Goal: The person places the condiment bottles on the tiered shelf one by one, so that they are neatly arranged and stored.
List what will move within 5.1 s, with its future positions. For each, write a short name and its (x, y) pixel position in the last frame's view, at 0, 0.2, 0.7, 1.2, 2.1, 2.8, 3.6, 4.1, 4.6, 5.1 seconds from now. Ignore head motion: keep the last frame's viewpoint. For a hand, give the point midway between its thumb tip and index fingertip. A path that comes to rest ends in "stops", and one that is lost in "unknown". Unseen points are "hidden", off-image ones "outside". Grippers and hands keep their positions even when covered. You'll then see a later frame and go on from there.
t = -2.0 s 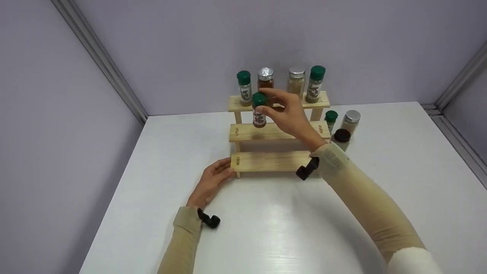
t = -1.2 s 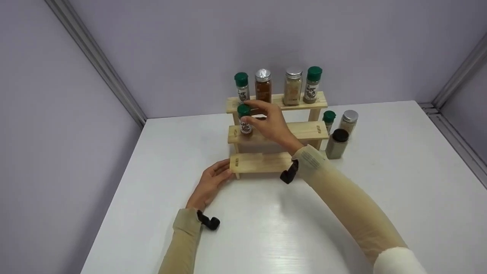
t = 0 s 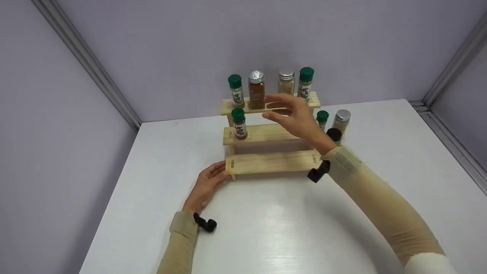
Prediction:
black-capped glass spice jar: (333, 139) (333, 139) (333, 139) (333, 139) (330, 142) (338, 127) (314, 112) (287, 113) (270, 117) (258, 122)
right hand: (265, 106) (282, 105) (318, 112) (331, 131) (332, 134) (339, 117) (315, 100) (287, 102) (269, 107) (257, 110)

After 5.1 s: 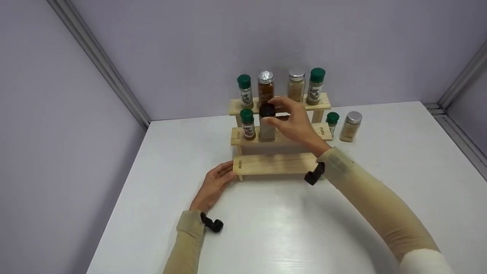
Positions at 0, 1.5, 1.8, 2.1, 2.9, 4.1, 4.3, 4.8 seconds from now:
silver-capped jar of beige spice: (351, 126) (351, 126) (351, 126) (351, 126) (351, 125) (362, 119) (365, 114) (356, 108)
right hand: (266, 111) (319, 100) (333, 102) (341, 104) (350, 116) (360, 107) (363, 104) (354, 95)

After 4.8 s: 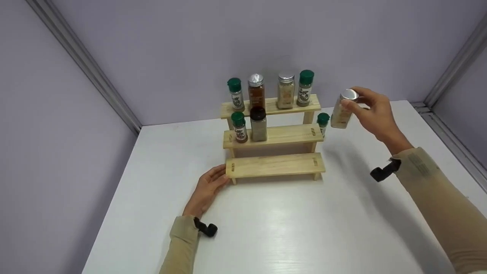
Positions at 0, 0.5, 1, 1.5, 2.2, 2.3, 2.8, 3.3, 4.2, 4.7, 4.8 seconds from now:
silver-capped jar of beige spice: (344, 109) (319, 110) (299, 116) (289, 122) stops
right hand: (343, 96) (318, 97) (297, 103) (286, 110) (287, 110) (289, 108) (310, 98) (320, 98) (322, 116) (319, 122) (320, 122)

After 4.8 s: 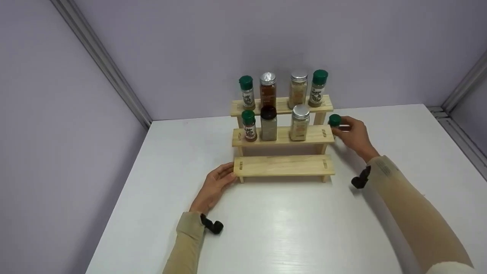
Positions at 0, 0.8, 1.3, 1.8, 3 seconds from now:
green-capped bottle of pale spice: (333, 126) (348, 120) (359, 116) (346, 117) (319, 123)
right hand: (331, 123) (346, 117) (357, 111) (343, 113) (316, 119)

